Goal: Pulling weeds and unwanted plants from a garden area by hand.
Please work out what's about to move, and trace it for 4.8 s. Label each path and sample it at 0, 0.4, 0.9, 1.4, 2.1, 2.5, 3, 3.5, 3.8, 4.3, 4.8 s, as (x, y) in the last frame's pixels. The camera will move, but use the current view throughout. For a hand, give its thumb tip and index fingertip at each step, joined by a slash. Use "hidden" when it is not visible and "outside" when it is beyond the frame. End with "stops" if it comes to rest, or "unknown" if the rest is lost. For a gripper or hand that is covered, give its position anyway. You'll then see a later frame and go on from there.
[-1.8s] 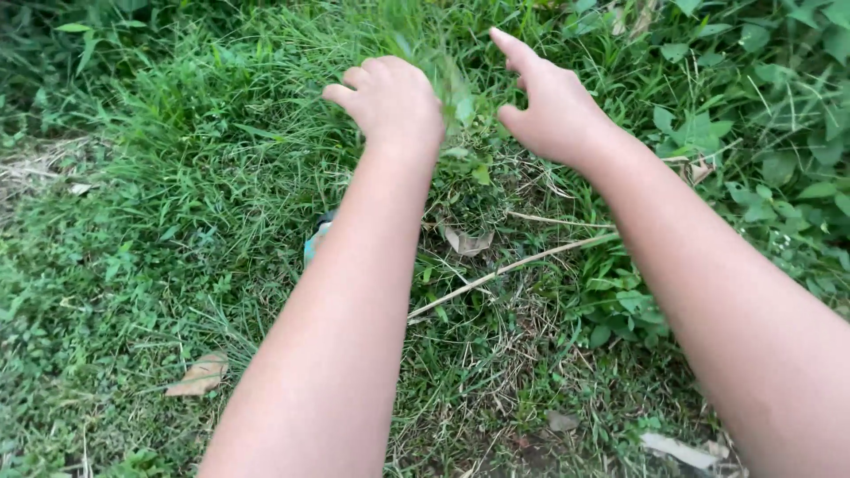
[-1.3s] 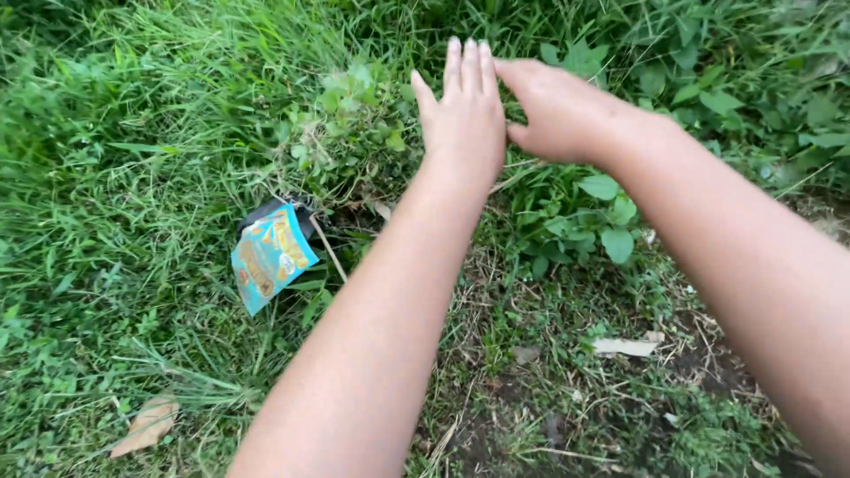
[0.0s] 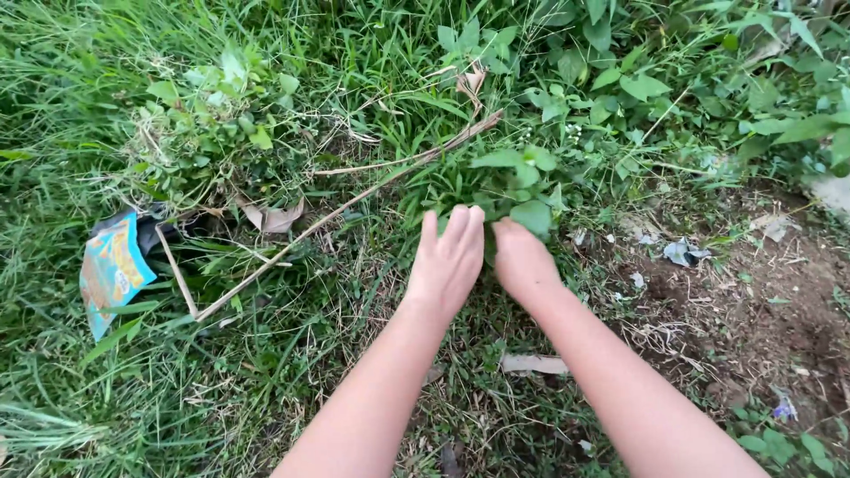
broad-leaved sprig: (525, 183) (507, 187) (531, 258) (461, 346) (315, 200) (306, 150) stops
thin-stemmed leafy weed: hidden hidden hidden hidden hidden hidden hidden (540, 229) (541, 235) (568, 219) (574, 250)
left hand: (461, 253)/(467, 219) (425, 231)/(430, 175) (371, 248)/(360, 187) (363, 244)/(338, 181) (257, 232)/(214, 189) (278, 244)/(262, 178) (424, 308)/(427, 305) (485, 318)/(496, 289) (503, 308)/(505, 304) (496, 318)/(498, 317) (495, 324)/(498, 321)
right hand: (508, 244)/(498, 233) (500, 243)/(487, 225) (478, 270)/(483, 265) (424, 315)/(419, 317) (289, 233)/(271, 199) (373, 228)/(376, 229) (440, 333)/(442, 331) (512, 316)/(515, 316) (546, 287)/(548, 294) (542, 267)/(538, 239) (552, 283)/(552, 287)

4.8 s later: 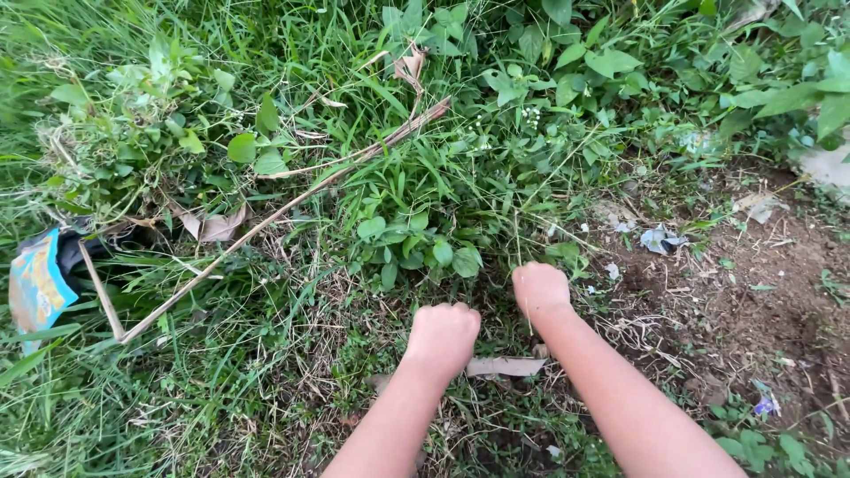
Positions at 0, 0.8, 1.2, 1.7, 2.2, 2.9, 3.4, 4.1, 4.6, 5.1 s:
thin-stemmed leafy weed: (547, 252) (551, 298) (515, 299) (433, 297) (285, 356) (305, 250) (166, 225) (343, 184) (489, 298) (544, 414)
left hand: (460, 334)/(464, 330) (460, 323)/(465, 323) (482, 313)/(494, 305) (438, 302)/(431, 294) (250, 377)/(246, 367) (281, 287)/(278, 279) (153, 277)/(139, 281) (355, 249)/(345, 235) (508, 355)/(493, 333) (536, 454)/(523, 445)
right hand: (528, 284)/(528, 288) (548, 291)/(555, 307) (490, 344)/(503, 344) (453, 274)/(437, 257) (482, 289)/(470, 296) (384, 354)/(361, 337) (357, 324)/(330, 297) (436, 358)/(411, 348) (535, 326)/(528, 278) (535, 309)/(541, 309)

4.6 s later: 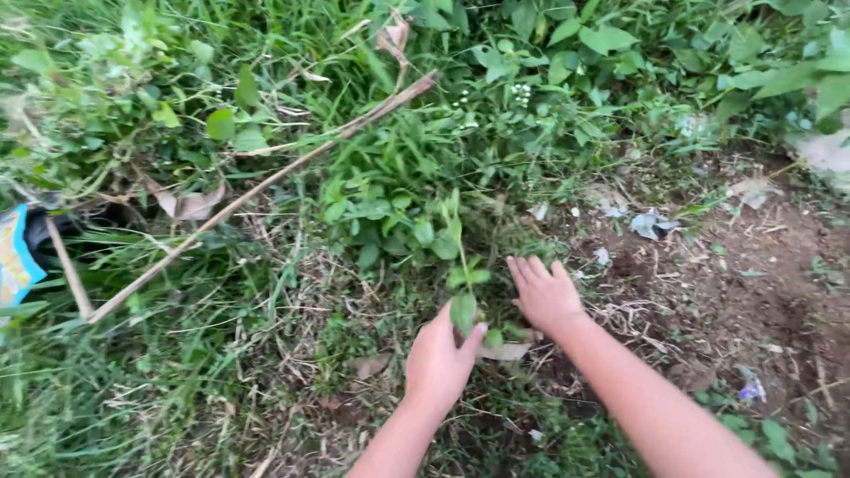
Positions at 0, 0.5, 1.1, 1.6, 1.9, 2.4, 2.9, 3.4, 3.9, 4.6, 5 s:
thin-stemmed leafy weed: (462, 272) (511, 388) (494, 261) (497, 251) (506, 249) (497, 261) (491, 269) (502, 248) (501, 259) (459, 287) (240, 252)
grass tuft with dead leaf: (531, 250) (526, 265) (544, 274) (660, 186) (557, 292) (542, 310) (579, 221) (519, 276) (504, 289) (465, 318) (258, 269)
left hand: (484, 329)/(470, 308) (511, 425)/(499, 416) (490, 296)/(481, 291) (498, 292)/(488, 285) (498, 288)/(491, 276) (485, 296)/(477, 285) (483, 299)/(473, 286) (503, 288)/(501, 280) (494, 301)/(495, 287) (470, 376)/(447, 326) (207, 322)/(168, 284)
right hand: (516, 302)/(511, 255) (518, 286)/(524, 287) (558, 275)/(564, 279) (665, 195)/(663, 226) (567, 281)/(574, 291) (544, 310)/(550, 320) (593, 220)/(586, 242) (512, 266)/(493, 281) (507, 257)/(488, 277) (471, 330)/(472, 339) (296, 266)/(304, 261)

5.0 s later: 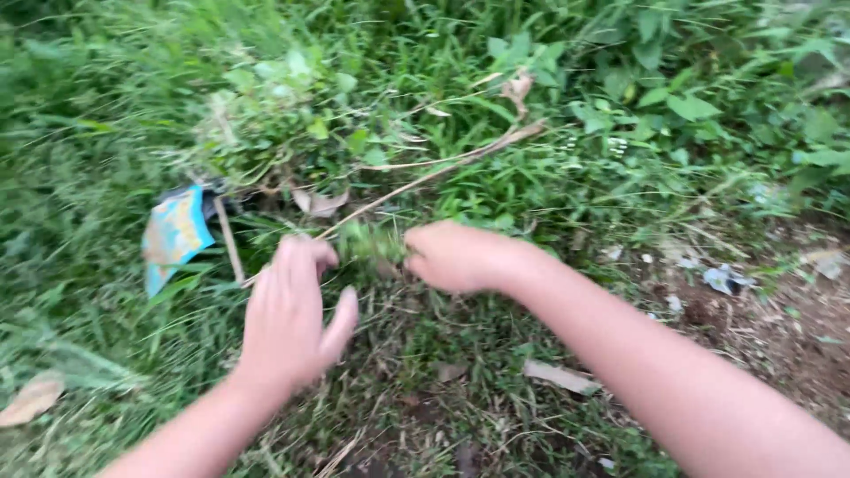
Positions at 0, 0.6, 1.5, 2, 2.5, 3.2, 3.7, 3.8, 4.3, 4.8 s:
grass tuft with dead leaf: (388, 258) (365, 189) (335, 95) stops
round-leaved weed: (591, 244) (591, 244) (591, 244) (591, 244) (591, 244) (591, 244) (591, 244) (591, 244) (591, 244) (606, 262)
left hand: (353, 294)/(332, 257) (210, 132)/(163, 46) (536, 192)/(542, 114) (506, 268)/(513, 233) (478, 295)/(488, 258) (470, 313)/(486, 265) (467, 317)/(487, 266) (467, 319)/(487, 267) (477, 307)/(487, 268) (493, 277)/(495, 267)
right hand: (412, 261)/(413, 260) (286, 61)/(324, 71) (575, 158)/(557, 152) (601, 291)/(593, 279) (547, 316)/(529, 303) (563, 286)/(562, 277) (557, 332)/(543, 287) (548, 342)/(532, 295) (525, 315)/(507, 302) (548, 286)/(549, 263)

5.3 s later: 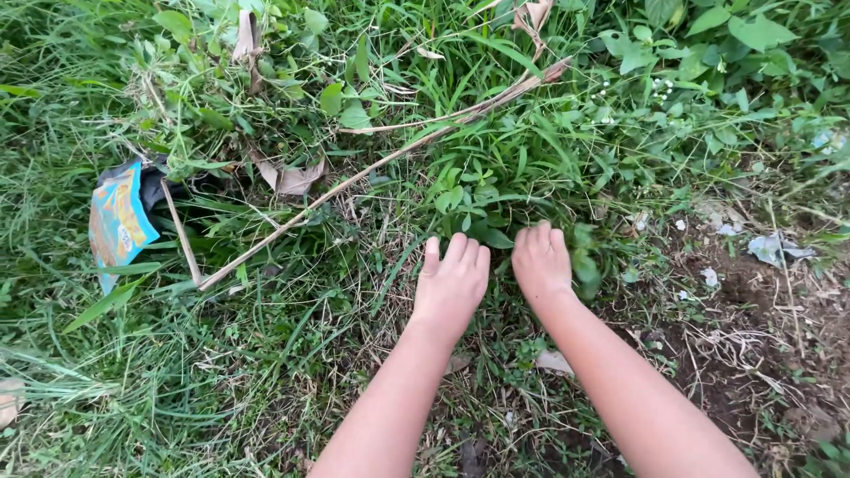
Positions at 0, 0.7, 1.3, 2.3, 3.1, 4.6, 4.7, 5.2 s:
round-leaved weed: (582, 260) (571, 269) (568, 377) hidden hidden hidden hidden hidden
left hand: (467, 271)/(473, 259) (433, 276)/(441, 260) (426, 270)/(434, 250) (197, 73)/outside (512, 240)/(533, 177) (517, 341)/(523, 327) (510, 347)/(523, 328) (484, 352)/(487, 363)
right hand: (526, 250)/(531, 231) (502, 252)/(507, 262) (493, 359)/(511, 372) (250, 96)/(174, 13) (543, 252)/(528, 216) (507, 425)/(505, 435) (511, 428)/(512, 429) (594, 338)/(570, 327)

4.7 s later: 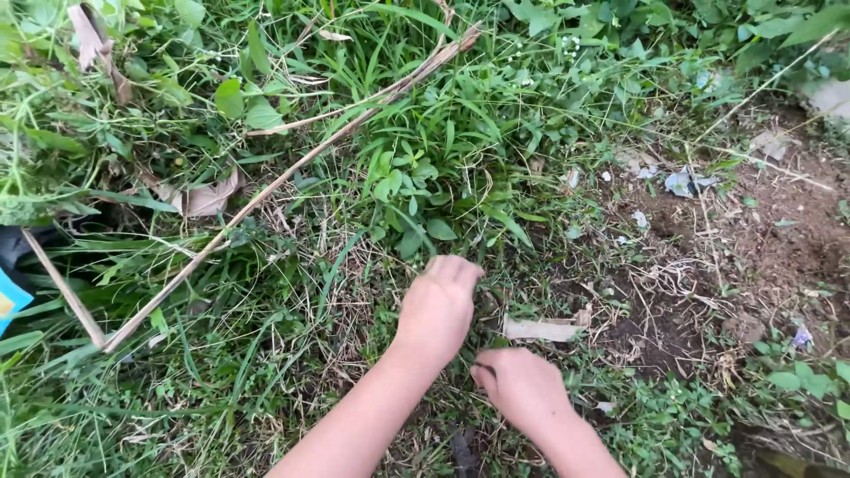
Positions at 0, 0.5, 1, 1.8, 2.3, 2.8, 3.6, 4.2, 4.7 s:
grass tuft with green leaf: hidden hidden (434, 225) (461, 257) (472, 299) (359, 313) (355, 344) (362, 352) (364, 346)
tuft of dry grass: hidden hidden hidden hidden hidden (434, 264) (424, 240) (424, 325) (472, 225)
left hand: (461, 293)/(469, 273) (439, 305)/(444, 316) (406, 345)/(412, 368) (415, 328)/(425, 353) (406, 306)/(416, 314) (354, 299)/(374, 309) (343, 304)/(370, 320) (361, 316)/(381, 333) (348, 299)/(374, 315)
right hand: (476, 369)/(478, 371) (532, 268)/(511, 263) (433, 256)/(413, 236) (476, 249)/(480, 256) (511, 322)/(508, 344) (397, 356)/(392, 325) (415, 263)/(422, 263) (442, 364)/(451, 378) (493, 224)/(498, 268)

